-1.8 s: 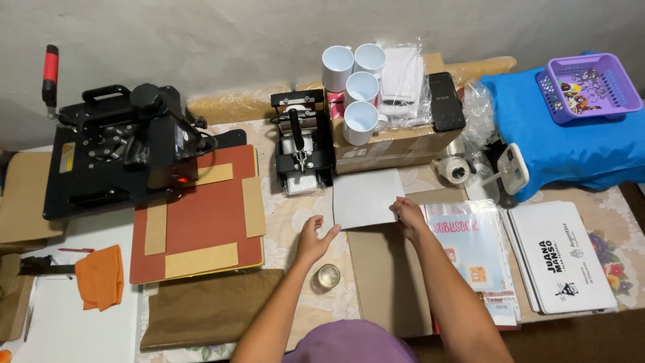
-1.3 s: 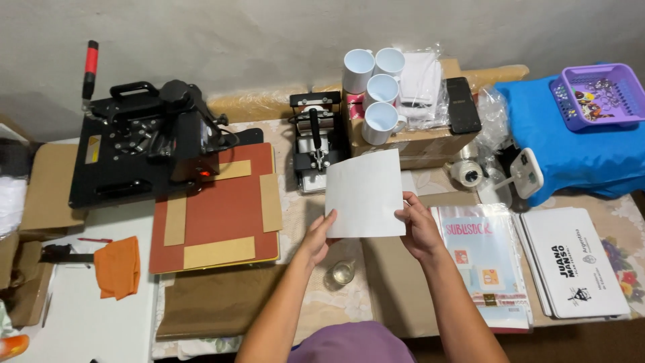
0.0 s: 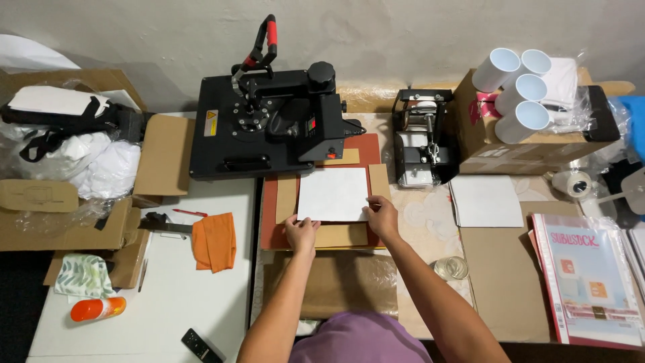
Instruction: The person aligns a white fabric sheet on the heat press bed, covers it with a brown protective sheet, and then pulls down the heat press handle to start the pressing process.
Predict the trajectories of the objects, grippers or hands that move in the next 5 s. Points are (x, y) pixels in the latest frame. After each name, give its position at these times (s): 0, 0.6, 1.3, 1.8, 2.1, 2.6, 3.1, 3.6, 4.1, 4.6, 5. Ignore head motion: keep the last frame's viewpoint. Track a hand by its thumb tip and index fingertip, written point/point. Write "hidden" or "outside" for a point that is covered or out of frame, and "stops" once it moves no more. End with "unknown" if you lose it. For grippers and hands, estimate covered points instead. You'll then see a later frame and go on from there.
left hand: (306, 219)/(293, 217) (312, 220)/(298, 217) (311, 255)/(290, 237) (306, 248)/(293, 233) (305, 247)/(294, 233) (304, 247)/(294, 233) (287, 220)/(273, 211) (292, 211)/(278, 203) (292, 210)/(278, 202) (291, 208)/(279, 201) (289, 218)/(276, 209)
right hand: (365, 209)/(369, 200) (363, 214)/(366, 198) (359, 252)/(367, 226) (361, 246)/(367, 228) (361, 245)/(366, 229) (361, 244)/(365, 228) (379, 216)/(390, 202) (379, 215)/(387, 196) (376, 216)/(381, 195) (375, 213)/(380, 195) (374, 223)/(381, 205)

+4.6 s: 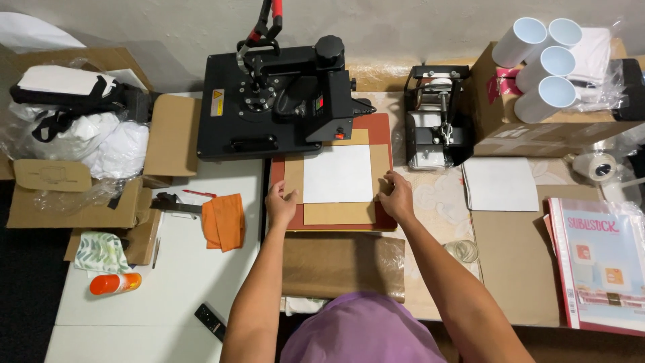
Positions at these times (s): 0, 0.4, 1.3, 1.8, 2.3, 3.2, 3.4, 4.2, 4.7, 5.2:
brown protective sheet: (340, 266) (340, 266) (340, 266) (340, 266) (340, 266) (337, 272) (336, 256) (332, 201) (332, 188) (329, 191)
left hand: (296, 190)/(283, 182) (293, 200)/(280, 190) (311, 227)/(299, 213) (311, 228)/(301, 213) (309, 229)/(298, 215) (275, 278)/(275, 280) (259, 268)/(260, 266) (267, 216)/(268, 214) (267, 180)/(264, 179) (268, 211)/(256, 202)
right hand: (381, 195)/(386, 177) (379, 205)/(387, 188) (362, 229)/(371, 217) (364, 229)/(372, 217) (365, 229)/(374, 218) (402, 279)/(406, 289) (417, 259)/(412, 263) (395, 181)/(391, 182) (394, 153)/(392, 154) (393, 189)/(398, 181)

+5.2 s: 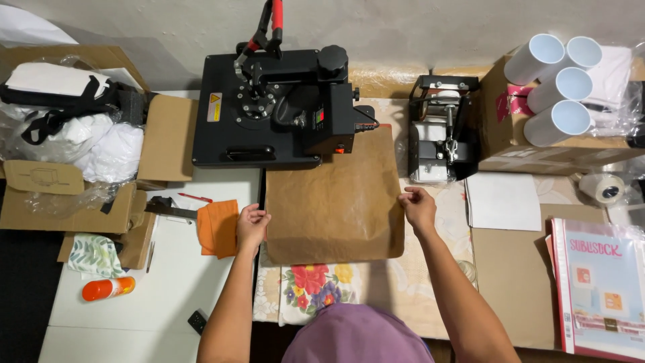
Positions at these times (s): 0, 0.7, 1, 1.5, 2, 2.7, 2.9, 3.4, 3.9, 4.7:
black swing-away heat press platen: (256, 110) (256, 110) (256, 110) (256, 110) (262, 112) (329, 187) (343, 182) stops
red-grip heat press handle: (277, 14) (277, 14) (277, 14) (277, 14) (286, 12) (339, 64) (344, 58) (339, 52) stops
left hand: (270, 216)/(258, 206) (265, 187)/(261, 182) (265, 189)/(260, 183) (250, 174)/(237, 156) (261, 154)/(260, 147) (348, 196)/(339, 180) (285, 185)/(262, 173) (291, 191)/(265, 174) (292, 195)/(265, 177) (376, 272)/(375, 266)
right hand: (399, 198)/(405, 190) (398, 191)/(404, 184) (397, 190)/(404, 182) (385, 237)/(389, 234) (385, 284)/(385, 280) (379, 197)/(391, 168) (396, 185)/(406, 156) (385, 134)/(390, 99) (384, 132)/(392, 95) (458, 280)/(500, 288)

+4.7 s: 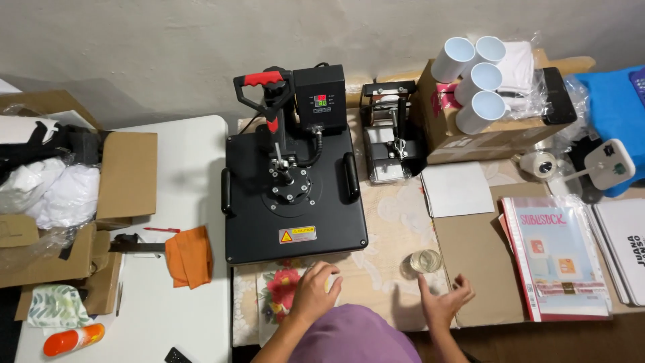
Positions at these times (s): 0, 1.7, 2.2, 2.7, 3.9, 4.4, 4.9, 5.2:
small clear drinking glass: (424, 262) hidden hidden (420, 306) (421, 257) (401, 279) (280, 308) (198, 331)
left hand: (339, 278)/(338, 273) (332, 294)/(329, 291) (336, 292)/(333, 286) (334, 294)/(331, 288) (338, 307)/(336, 302) (346, 312)/(344, 300) (283, 319)/(266, 298) (219, 326)/(190, 321)

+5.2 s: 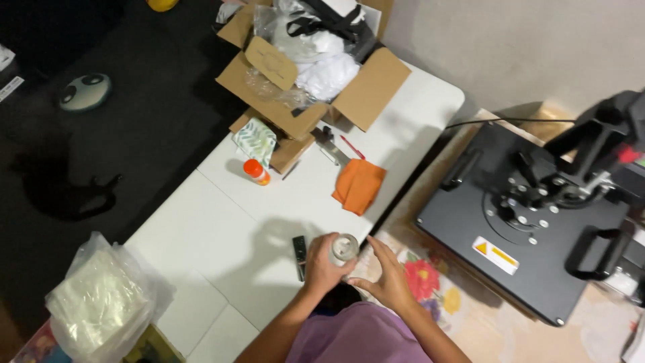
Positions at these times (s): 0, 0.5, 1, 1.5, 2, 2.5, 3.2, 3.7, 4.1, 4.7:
small clear drinking glass: (344, 249) (263, 186) (270, 177) stops
black swing-away heat press platen: (524, 217) (524, 217) (524, 217) (524, 217) (524, 217) (524, 217) (529, 205) (538, 205) (550, 212) (550, 212)
red-grip heat press handle: outside outside outside outside outside (637, 72) (574, 192) (520, 234) (518, 248) (508, 248)
left hand: (353, 257)/(338, 235) (276, 192)/(258, 180) (276, 200)/(250, 190) (432, 155)/(423, 130) outside outside/(620, 103) (602, 225)/(570, 204) (536, 253)/(521, 249) (526, 263)/(530, 257) (517, 265)/(522, 257)
right hand: (351, 283)/(368, 240) (367, 313)/(379, 293) (390, 314)/(398, 304) (553, 261)/(564, 262) (587, 220)/(609, 215) (571, 213)/(590, 208) (558, 215)/(586, 210) (555, 217)/(584, 211) stops

